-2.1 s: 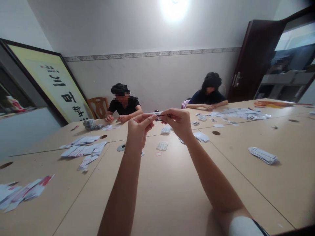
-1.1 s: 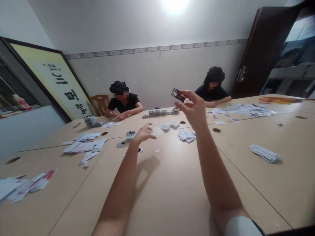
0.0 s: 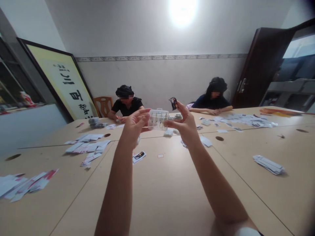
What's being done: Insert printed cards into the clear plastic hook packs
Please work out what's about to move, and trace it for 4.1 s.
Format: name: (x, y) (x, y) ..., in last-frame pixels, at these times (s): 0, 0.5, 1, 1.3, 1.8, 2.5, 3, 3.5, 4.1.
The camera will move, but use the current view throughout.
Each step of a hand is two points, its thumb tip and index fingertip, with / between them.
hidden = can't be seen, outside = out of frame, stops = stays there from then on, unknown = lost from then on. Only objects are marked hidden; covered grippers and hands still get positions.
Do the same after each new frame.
black printed card: (174, 103) (170, 103) (179, 104) (181, 106) (180, 107) (173, 103) (170, 107) (172, 110) (173, 111)
clear plastic hook pack: (158, 119) (161, 127) (164, 118) (163, 118) (165, 118) (160, 121) (163, 120) (164, 120) (165, 122)
left hand: (153, 115)/(150, 110) (166, 121)/(163, 121) (165, 123)/(166, 117) (161, 123)/(166, 117) (160, 122)/(165, 117) (157, 118)/(159, 115) (148, 110)/(146, 110) (147, 112)/(144, 113) (161, 115)/(158, 114)
right hand: (163, 122)/(172, 99) (166, 120)/(169, 100) (164, 115)/(180, 98) (163, 116)/(181, 101) (166, 115)/(183, 102) (165, 118)/(175, 99) (172, 112)/(173, 109) (173, 113)/(175, 112) (172, 116)/(175, 111)

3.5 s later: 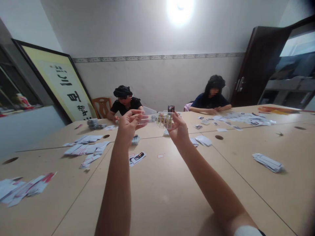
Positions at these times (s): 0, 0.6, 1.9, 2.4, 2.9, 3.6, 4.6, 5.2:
black printed card: (171, 109) (172, 111) (177, 110) (178, 109) (177, 109) (174, 113) (172, 109) (176, 112)
clear plastic hook pack: (163, 120) (165, 122) (170, 120) (171, 120) (171, 120) (167, 121) (163, 123) (159, 125)
left hand: (146, 113)/(143, 114) (160, 115)/(157, 114) (171, 119)/(167, 115) (171, 121)/(168, 116) (171, 122)/(167, 116) (172, 126)/(167, 115) (162, 122)/(158, 114) (160, 124)/(155, 119)
right hand: (172, 113)/(174, 111) (171, 116)/(174, 111) (176, 116)/(179, 109) (177, 115)/(179, 109) (177, 116)/(179, 109) (171, 117)/(176, 113) (169, 120)/(174, 108) (176, 110)/(175, 110)

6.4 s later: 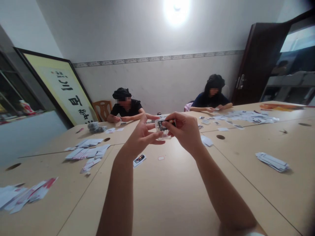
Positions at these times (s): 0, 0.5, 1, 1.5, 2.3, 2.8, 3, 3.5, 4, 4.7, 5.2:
black printed card: (166, 125) (166, 127) (168, 128) (172, 130) stops
clear plastic hook pack: (164, 129) (164, 131) (165, 133) (169, 135) stops
left hand: (166, 130)/(158, 120) (162, 122)/(157, 123) (160, 121)/(158, 124) (162, 123)/(161, 125) (160, 124)/(159, 125) (163, 123)/(159, 124) stops
right hand: (163, 123)/(165, 124) (164, 124)/(165, 127) (165, 125)/(166, 129) (168, 126)/(169, 130) stops

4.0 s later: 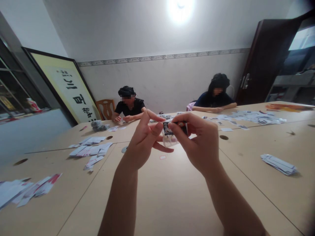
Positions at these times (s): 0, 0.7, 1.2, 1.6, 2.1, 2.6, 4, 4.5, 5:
black printed card: (175, 128) (175, 129) (175, 128) (175, 128) (175, 127) (175, 124) (170, 120) (170, 121) (168, 119)
clear plastic hook pack: (172, 134) (172, 134) (172, 133) (172, 133) (172, 131) (172, 127) (168, 122) stops
left hand: (166, 122)/(162, 124) (166, 121)/(161, 125) (166, 120)/(160, 124) (169, 123)/(161, 124) (171, 122)/(163, 124) (171, 122)/(164, 123) (166, 117)/(159, 120) (164, 116)/(157, 119) (162, 115)/(153, 119)
right hand: (171, 125)/(171, 129) (171, 125)/(171, 128) (172, 124)/(172, 129) (172, 124)/(172, 128) (171, 123)/(171, 127) (169, 121)/(170, 124) (167, 119)/(166, 120) (168, 119)/(172, 111) (174, 114)/(180, 121)

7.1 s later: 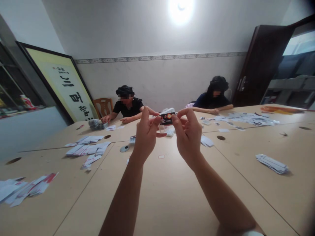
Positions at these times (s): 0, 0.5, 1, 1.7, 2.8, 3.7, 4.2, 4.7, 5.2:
clear plastic hook pack: (166, 122) (168, 121) (166, 120) (168, 123) (170, 129) (171, 129) (171, 129) (168, 129) (163, 128)
right hand: (173, 116)/(177, 122) (176, 111)/(181, 118) (173, 115)/(178, 122) (175, 112)/(181, 119) (179, 116)/(186, 126) (180, 116)/(188, 128) (179, 116)/(187, 127) (178, 116)/(187, 123) (175, 119)/(180, 115)

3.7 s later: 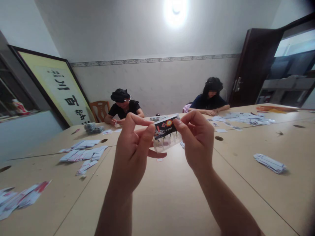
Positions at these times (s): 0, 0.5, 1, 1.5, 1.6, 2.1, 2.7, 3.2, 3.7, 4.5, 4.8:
black printed card: (165, 127) (166, 127) (162, 127) (158, 125) (156, 124) (163, 118) (159, 120) (156, 121) stops
clear plastic hook pack: (166, 134) (167, 133) (163, 133) (158, 132) (157, 131) (162, 125) (158, 126) stops
left hand: (157, 124)/(148, 129) (159, 125)/(150, 130) (154, 125)/(146, 128) (164, 133)/(140, 125) (165, 137)/(140, 124) (157, 126)/(141, 112) (151, 119)/(146, 126) (150, 119)/(146, 125) (149, 119)/(145, 125) (153, 121)/(148, 126) (151, 122)/(148, 125)
right hand: (175, 119)/(184, 131) (175, 119)/(183, 131) (173, 119)/(184, 127) (171, 123)/(176, 119) (169, 127)/(174, 115) (165, 129)/(167, 115) (161, 129)/(162, 117) (156, 128)/(159, 118) (159, 130)/(159, 119) (161, 129)/(159, 119) (162, 128)/(159, 119)

